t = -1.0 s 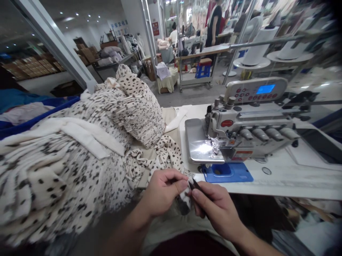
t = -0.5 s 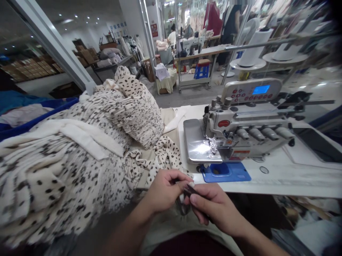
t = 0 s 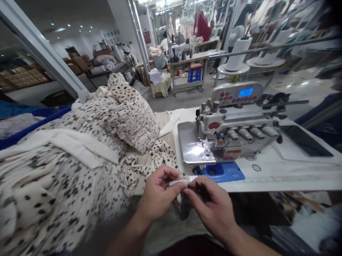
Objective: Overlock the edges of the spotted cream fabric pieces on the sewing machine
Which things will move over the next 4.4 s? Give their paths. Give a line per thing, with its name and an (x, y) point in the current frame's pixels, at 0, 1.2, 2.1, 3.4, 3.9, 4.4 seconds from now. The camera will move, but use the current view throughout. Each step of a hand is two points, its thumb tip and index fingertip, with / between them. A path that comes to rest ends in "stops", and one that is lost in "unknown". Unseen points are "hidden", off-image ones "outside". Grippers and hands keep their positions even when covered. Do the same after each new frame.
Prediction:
spotted cream fabric piece: (179, 190) (182, 190) (182, 188) (182, 186) (184, 185) (186, 184)
black thread snips: (201, 191) (203, 189) (207, 186) hidden hidden hidden
left hand: (184, 182)/(177, 177) (182, 179)/(176, 169) (177, 171)/(176, 169) (183, 176)/(176, 164) unknown
right hand: (189, 189)/(192, 192) (190, 185)/(191, 182) (194, 197)/(190, 197) unknown

